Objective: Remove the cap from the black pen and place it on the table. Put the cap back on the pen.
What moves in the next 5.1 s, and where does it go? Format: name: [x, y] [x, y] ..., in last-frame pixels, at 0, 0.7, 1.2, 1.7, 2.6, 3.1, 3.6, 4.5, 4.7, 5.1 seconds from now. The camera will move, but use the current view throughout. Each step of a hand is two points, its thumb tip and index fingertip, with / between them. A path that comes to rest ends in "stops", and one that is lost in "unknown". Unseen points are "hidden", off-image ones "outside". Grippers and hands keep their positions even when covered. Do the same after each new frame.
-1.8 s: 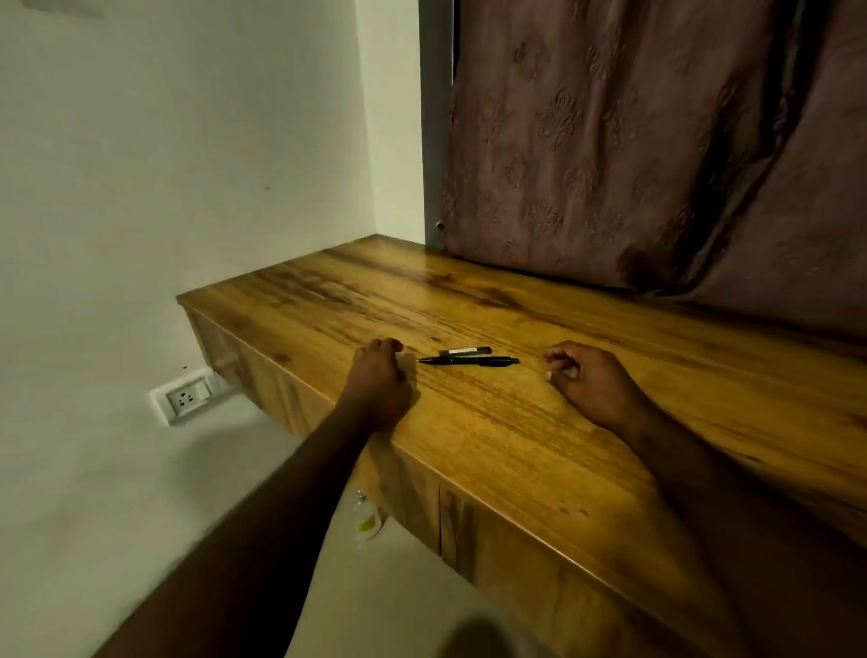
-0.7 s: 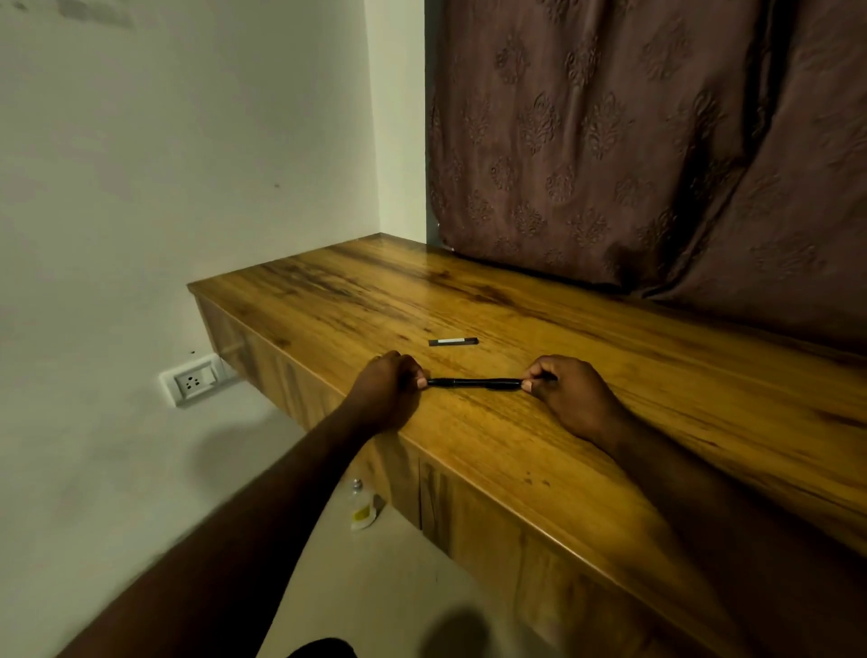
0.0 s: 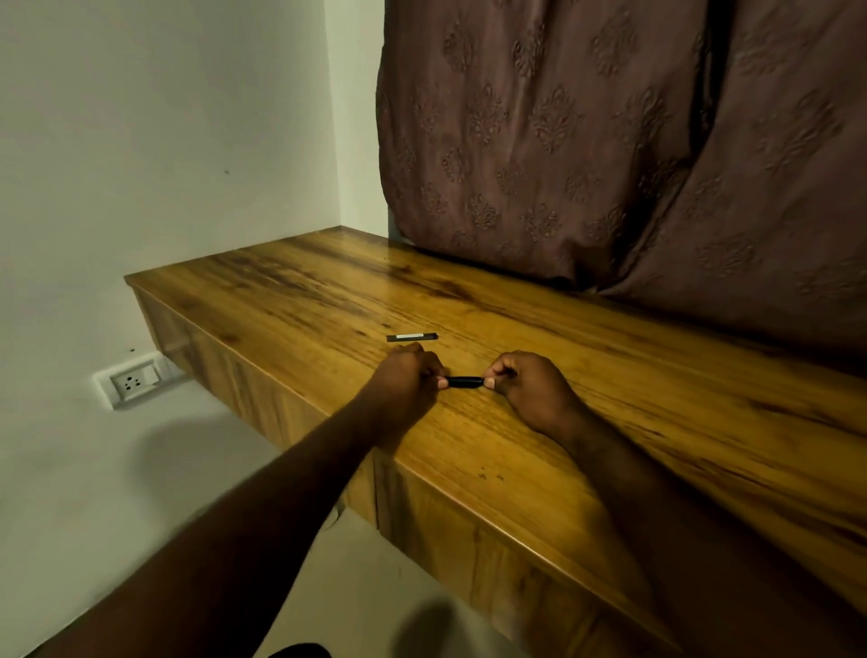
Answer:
small black pen cap: hidden hidden [489, 370] [535, 363] [521, 364] hidden hidden [520, 361] stops
tiny pencil eraser plug: hidden hidden hidden [483, 374] [483, 377] [489, 370] [490, 371] [529, 366] [538, 369] [534, 372]
left hand: [441, 381]/[439, 379] [449, 368]/[439, 374] [446, 371]/[440, 375] [439, 373]/[437, 372] [437, 373]/[439, 370] [454, 364]/[444, 373] [451, 367]/[445, 374] [445, 372]/[445, 375] stops
right hand: [485, 379]/[485, 385] [485, 371]/[484, 371] [491, 371]/[489, 369] [551, 368]/[524, 359] [538, 366]/[509, 343] [496, 371]/[495, 370] [492, 368]/[489, 372] [532, 362]/[534, 370] [538, 368]/[540, 371] [530, 373]/[532, 376]

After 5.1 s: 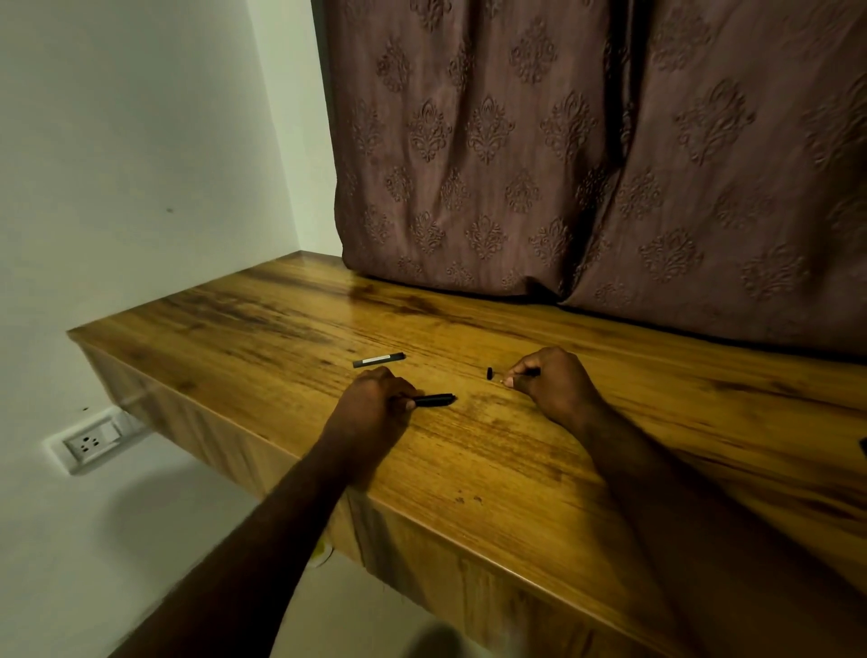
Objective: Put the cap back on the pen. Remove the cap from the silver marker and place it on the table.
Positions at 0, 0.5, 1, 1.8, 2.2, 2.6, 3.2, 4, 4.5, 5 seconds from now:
black mechanical pencil (pen): [413, 402] [416, 402] [422, 402] [441, 397] stops
slim silver lead case (marker): [379, 360] [379, 360] [379, 360] [379, 360] [381, 359] [360, 341] [446, 408] [444, 407] [428, 393] [436, 399]
square black lead case cap: [400, 355] [400, 355] [400, 355] [400, 355] [400, 355] [372, 331] [470, 399] hidden hidden hidden
left hand: [411, 399]/[420, 392] [410, 401]/[417, 395] [414, 401]/[418, 399] [344, 370]/[341, 362] [371, 365]/[367, 357] [353, 356]/[351, 363] [427, 418]/[428, 419] [441, 420]/[437, 412] [429, 406]/[423, 404] [438, 410]/[433, 408]
right hand: [501, 383]/[504, 385] [509, 374]/[509, 380] [441, 400]/[435, 390] [479, 365]/[477, 373] [435, 399]/[471, 419] [447, 387]/[480, 414] [475, 376]/[475, 407] [471, 387]/[475, 408] [494, 383]/[497, 398] [522, 405]/[509, 403]

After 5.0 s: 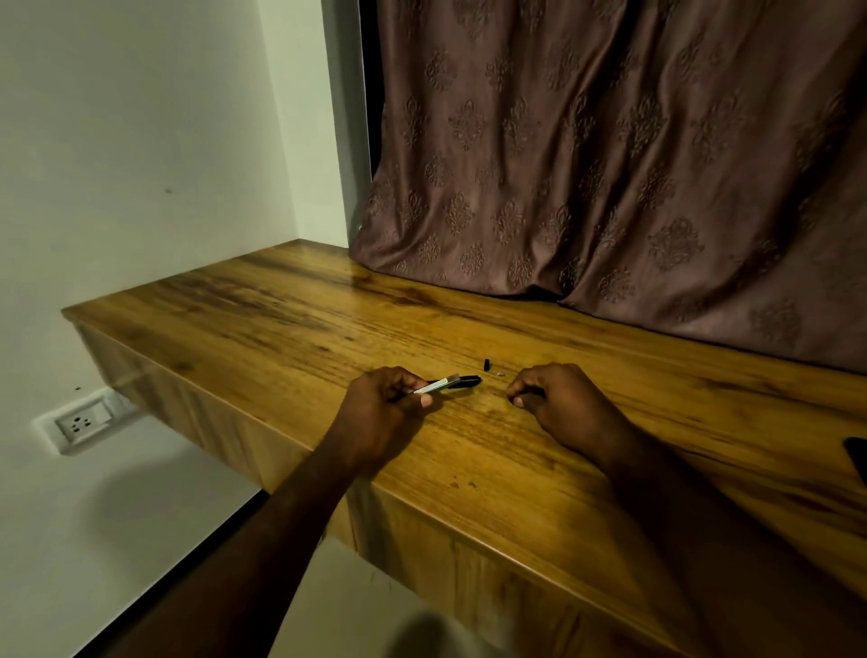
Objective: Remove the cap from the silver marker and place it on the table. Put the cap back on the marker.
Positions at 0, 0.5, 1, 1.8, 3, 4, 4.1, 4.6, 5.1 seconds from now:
slim silver lead case (marker): [433, 387] [440, 391] [443, 400] [466, 372] [456, 381] [443, 367] [443, 367] [449, 379] [448, 380]
left hand: [435, 398]/[430, 396] [435, 405]/[432, 401] [436, 409]/[441, 399] [453, 385]/[461, 366] [459, 386]/[451, 382] [442, 379]/[435, 369] [440, 380]/[432, 371] [450, 389]/[440, 385] [447, 389]/[439, 385]
right hand: [517, 396]/[504, 394] [528, 371]/[520, 369] [472, 391]/[468, 393] [487, 380]/[482, 381] [488, 377]/[476, 381] [537, 347]/[532, 353] [538, 348]/[533, 355] [540, 359]/[534, 365] [537, 371]/[540, 388]

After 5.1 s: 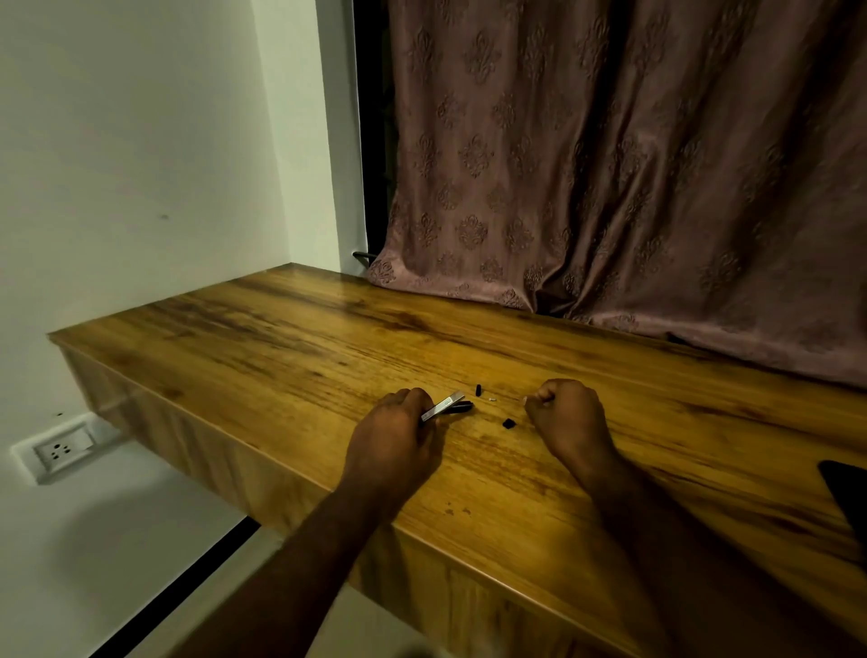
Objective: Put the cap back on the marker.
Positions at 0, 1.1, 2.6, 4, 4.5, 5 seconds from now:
slim silver lead case (marker): [442, 406] [442, 405] [447, 408] [444, 408] [379, 381] [394, 377]
square black lead case cap: [508, 423] hidden [469, 400] [461, 406] [394, 378] [408, 376]
left hand: [441, 415]/[433, 411] [440, 415]/[433, 412] [436, 421]/[437, 417] [435, 410]/[434, 407] [369, 393]/[368, 391] [371, 378]/[369, 378]
right hand: [527, 397]/[531, 413] [495, 390]/[506, 410] [478, 396]/[470, 385] [467, 408]/[462, 394] [461, 400]/[458, 408] [463, 397]/[459, 405]

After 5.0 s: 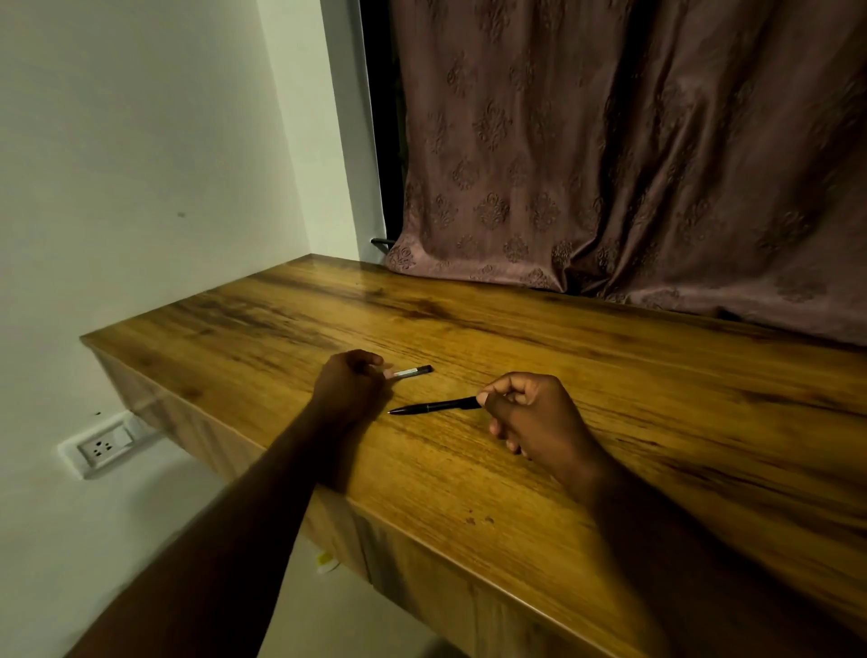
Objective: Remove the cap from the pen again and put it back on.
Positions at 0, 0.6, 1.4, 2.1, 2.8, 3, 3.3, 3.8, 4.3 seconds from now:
black mechanical pencil (pen): [439, 406] [445, 405] [448, 404] [436, 372] [437, 380] [443, 377] [444, 379] [446, 384] [448, 386]
left hand: [388, 372]/[385, 372] [446, 413]/[437, 394] [440, 405]/[443, 401] [444, 379]/[439, 381] [446, 386]/[449, 396] [447, 389]/[449, 400] [447, 381]/[448, 401] [445, 382]/[448, 404] [447, 384]/[445, 409]
right hand: [483, 392]/[479, 401] [525, 381]/[535, 391] [525, 384]/[531, 392] [470, 392]/[467, 397] [462, 387]/[460, 392] [460, 385]/[458, 391] [500, 361]/[493, 361] [505, 363]/[498, 368] [500, 366]/[493, 373]

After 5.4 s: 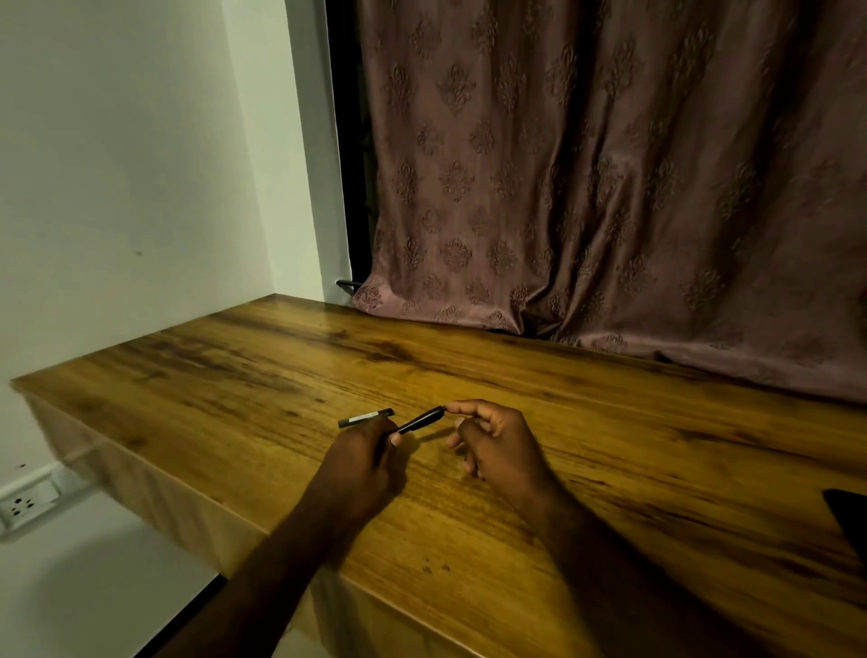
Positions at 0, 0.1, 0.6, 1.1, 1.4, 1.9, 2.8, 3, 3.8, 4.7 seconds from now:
tiny pencil eraser plug: hidden hidden [477, 433] [472, 415] [460, 419] [458, 420] hidden hidden hidden [447, 409]
right hand: [462, 418]/[446, 406] [467, 412]/[452, 405] [475, 429]/[474, 425] [476, 413]/[473, 408] [462, 420]/[456, 415] [461, 421]/[455, 414] [457, 424]/[451, 418] [458, 423]/[452, 423] [457, 417]/[457, 429] [464, 412]/[457, 411]

